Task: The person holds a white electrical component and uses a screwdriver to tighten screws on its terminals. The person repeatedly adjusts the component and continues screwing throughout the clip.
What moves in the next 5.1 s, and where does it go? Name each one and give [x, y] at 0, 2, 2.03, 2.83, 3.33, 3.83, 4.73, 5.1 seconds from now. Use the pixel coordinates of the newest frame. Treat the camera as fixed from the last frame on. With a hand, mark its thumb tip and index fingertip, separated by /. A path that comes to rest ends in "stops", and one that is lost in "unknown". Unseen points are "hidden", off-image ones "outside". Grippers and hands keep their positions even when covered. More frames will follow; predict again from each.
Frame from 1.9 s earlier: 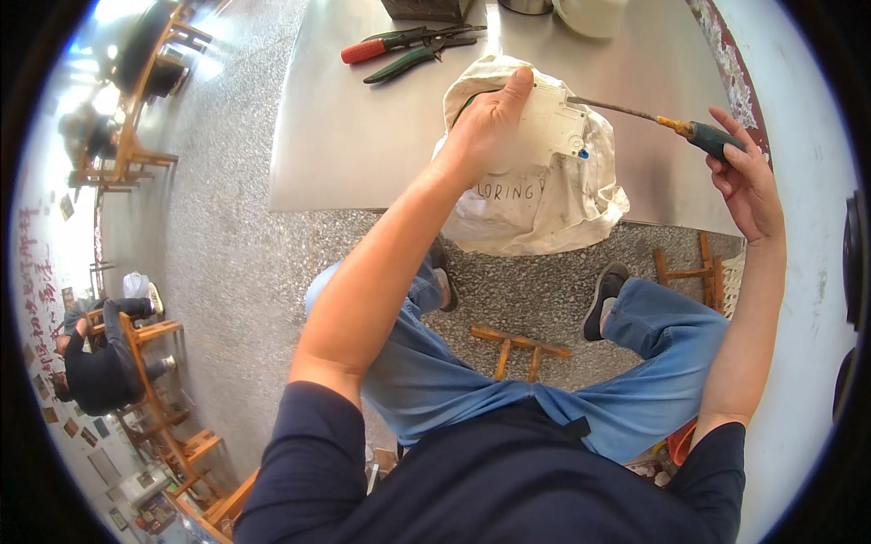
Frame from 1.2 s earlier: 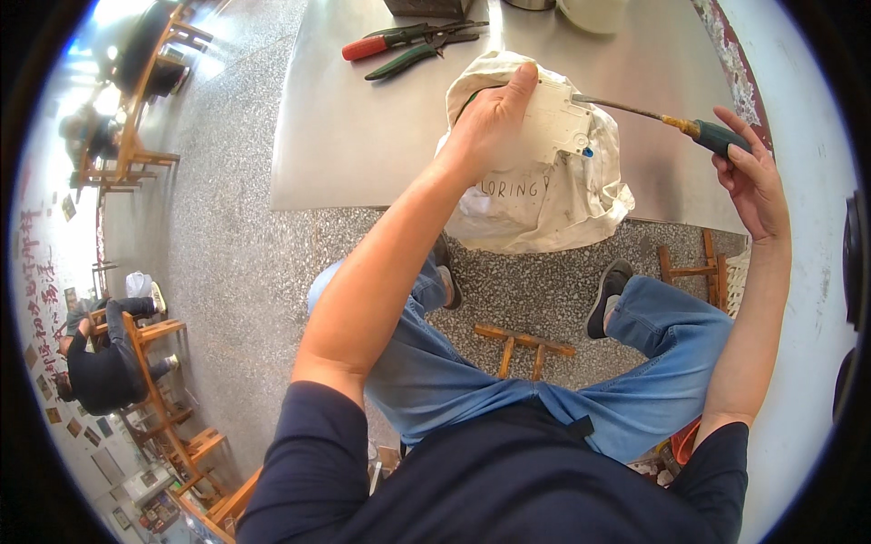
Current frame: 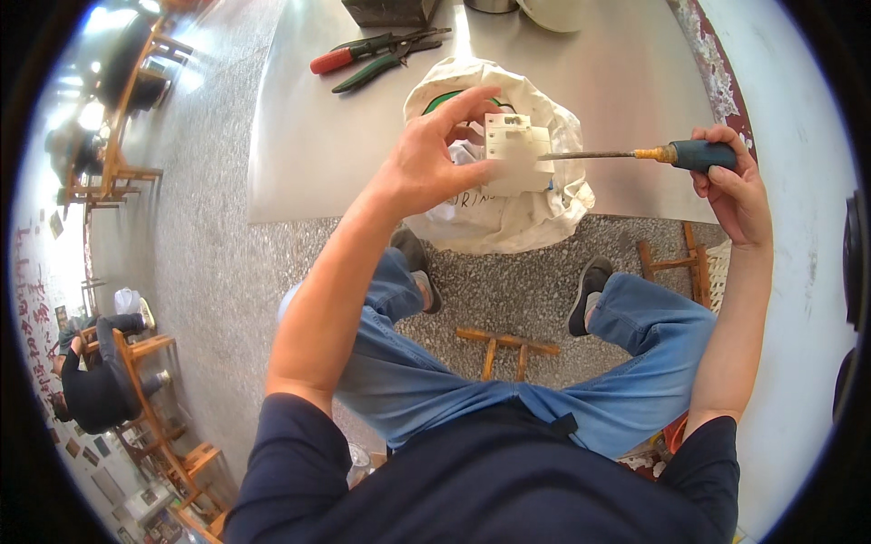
white circuit breaker with blue switch: [516, 154] [504, 155] [505, 156] [505, 150] [505, 150] [502, 143] [485, 104] [551, 139]
screwdriver with dark green and yellow handle: [645, 154] [648, 160] [646, 161] [638, 153] [640, 151] [664, 122] [547, 132] hidden
left hand: [503, 167]/[494, 104] [498, 183]/[486, 116] [497, 183]/[486, 116] [498, 180]/[481, 112] [497, 178]/[482, 112] [494, 159]/[477, 109] [447, 80]/[486, 75] [519, 106]/[561, 115]
right hand: [713, 172]/[704, 132] [704, 145]/[684, 117] [702, 145]/[683, 120] [700, 145]/[682, 118] [698, 151]/[683, 120] [717, 133]/[705, 117] [595, 150]/[593, 124] [585, 86]/[558, 124]

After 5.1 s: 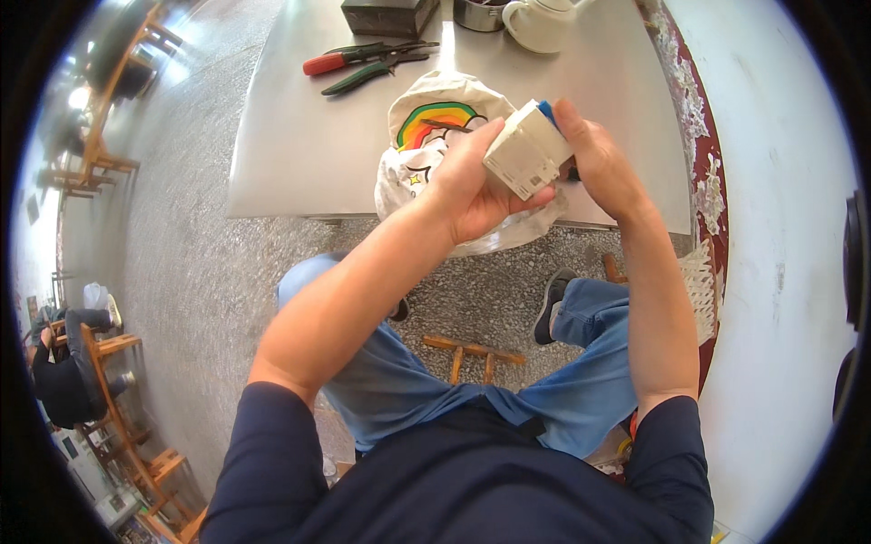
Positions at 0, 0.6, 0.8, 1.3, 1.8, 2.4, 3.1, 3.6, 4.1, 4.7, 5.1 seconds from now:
white circuit breaker with blue switch: [527, 150] [532, 173] [530, 184] [523, 186] [514, 134] [528, 103] [477, 118] [491, 132] [491, 146] stops
left hand: [500, 118]/[538, 128] [518, 115]/[546, 134] [517, 118]/[547, 137] [507, 116]/[539, 136] [469, 78]/[517, 86] [541, 99]/[504, 59] [407, 63]/[490, 79] [421, 58]/[514, 92] [432, 70]/[522, 100] [441, 72]/[512, 100] [442, 75]/[510, 99]
right hand: [562, 102]/[534, 137] [521, 188]/[543, 122] [516, 197]/[543, 128] [538, 167]/[533, 126] [553, 128]/[538, 151] [575, 97]/[537, 106] [504, 133]/[526, 103] [484, 177]/[513, 92] [482, 191]/[496, 114] [488, 176]/[497, 120] [503, 145]/[498, 124]

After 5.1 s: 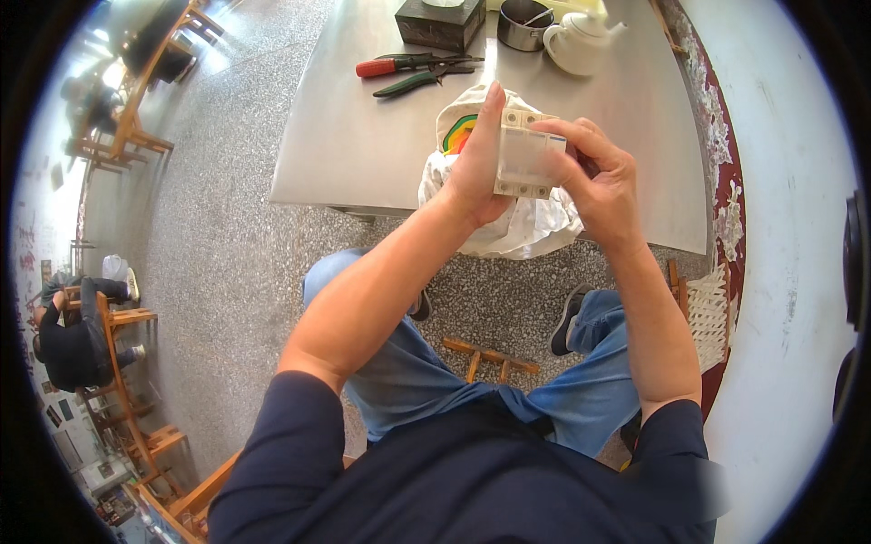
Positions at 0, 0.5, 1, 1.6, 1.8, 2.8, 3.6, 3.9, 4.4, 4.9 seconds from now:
left hand: [488, 87]/[546, 113] [472, 75]/[539, 105] [466, 72]/[539, 103] [476, 79]/[548, 107] [482, 81]/[552, 113] stops
right hand: [539, 152]/[535, 133] [553, 124]/[565, 202] [540, 140]/[548, 184] [523, 182]/[542, 120] [525, 184]/[543, 123] stops

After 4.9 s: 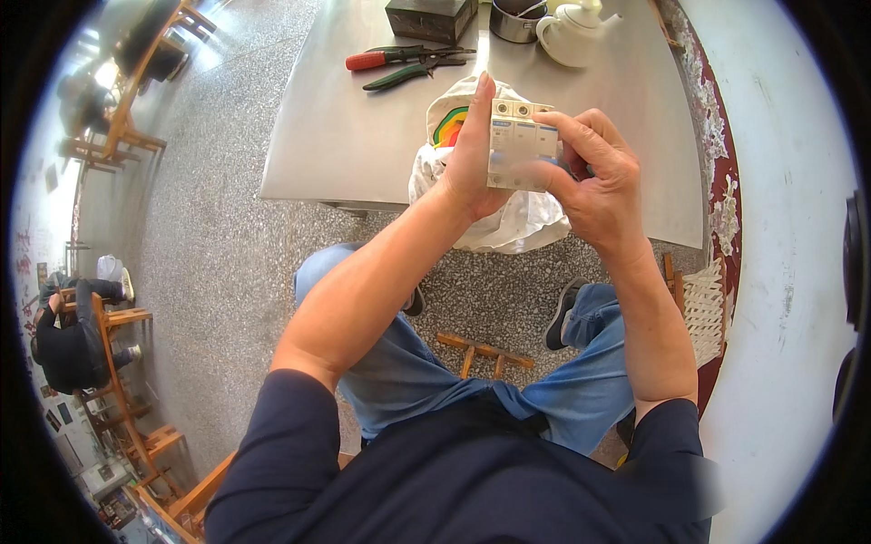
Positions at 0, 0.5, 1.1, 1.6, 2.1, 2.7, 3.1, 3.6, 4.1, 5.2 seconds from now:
white circuit breaker with blue switch: [524, 144] [524, 145] [523, 141] [514, 132] [514, 137] [493, 136] [499, 142] [496, 149] [490, 152] [489, 144]
screwdriver with dark green and yellow handle: hidden hidden hidden hidden hidden [551, 136] [551, 136] [551, 136] [551, 136] [533, 124]
left hand: [474, 78]/[548, 107] [475, 77]/[548, 109] [486, 84]/[542, 107] [467, 86]/[525, 97] [477, 103]/[508, 109] [452, 116]/[494, 128] [463, 115]/[499, 124] [467, 124]/[497, 130] [457, 125]/[494, 133] [446, 107]/[508, 121]
right hand: [515, 171]/[535, 120] [520, 160]/[537, 121] [541, 125]/[534, 115] [546, 132]/[550, 122] [553, 134]/[553, 135] [556, 206]/[561, 201] [565, 154]/[563, 151] [524, 170]/[515, 154] [544, 172]/[537, 157] [590, 146]/[590, 115]

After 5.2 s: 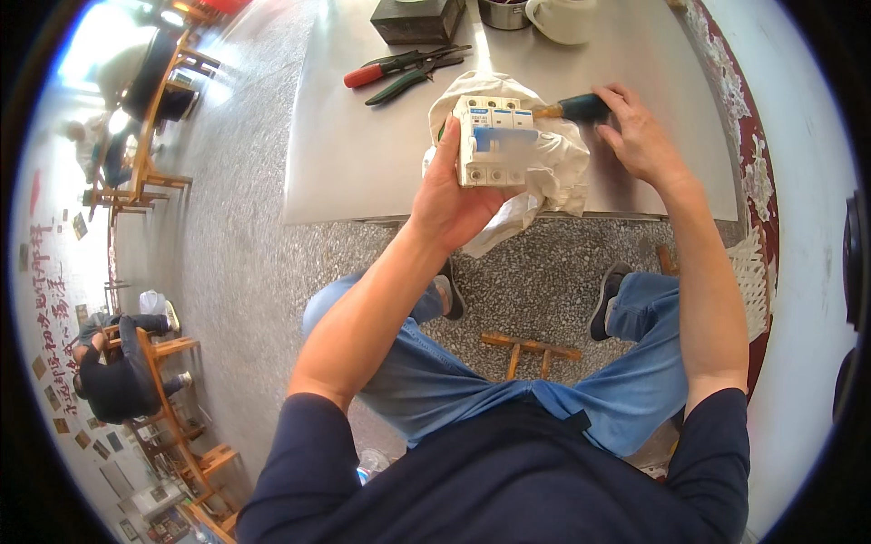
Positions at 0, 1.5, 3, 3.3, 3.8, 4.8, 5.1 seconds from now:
white circuit breaker with blue switch: [495, 141] [498, 132] [511, 134] [519, 132] [531, 135] stops
screwdriver with dark green and yellow handle: [540, 112] [624, 152] [626, 140] [640, 123] stops
left hand: [443, 111]/[511, 113] [446, 105]/[493, 101] [476, 110]/[497, 108] [492, 115]/[514, 110] [502, 108]/[516, 109] [486, 86]/[515, 118] [488, 86]/[518, 122]
right hand: [605, 125]/[599, 92] [706, 174]/[709, 107] [706, 143]/[703, 77] [713, 112]/[705, 80] [708, 106]/[693, 92] [697, 103]/[679, 88] [697, 108]/[681, 94]

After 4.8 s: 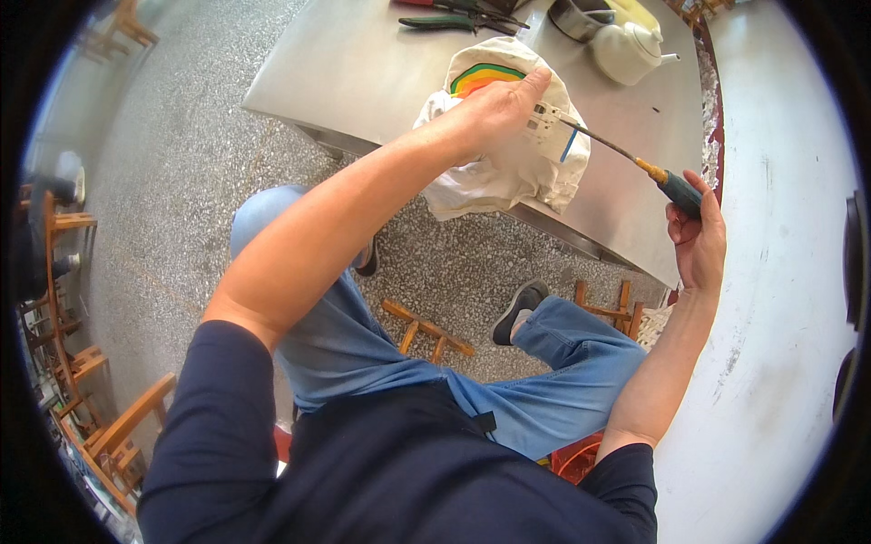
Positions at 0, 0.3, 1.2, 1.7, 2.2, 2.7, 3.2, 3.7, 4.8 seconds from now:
left hand: [546, 69]/[541, 110] [547, 70]/[541, 115] [547, 77]/[542, 121] [529, 94]/[538, 113] [527, 92]/[539, 113] [533, 89]/[540, 113] [534, 89]/[537, 116] [535, 89]/[538, 120] [537, 82]/[539, 114]
right hand: [703, 188]/[690, 169] [701, 192]/[689, 173] [701, 195]/[691, 175] [701, 199]/[681, 196] [707, 201]/[684, 197] [714, 205]/[690, 196] [721, 196]/[694, 186] [719, 201]/[698, 193] [712, 211]/[704, 187]

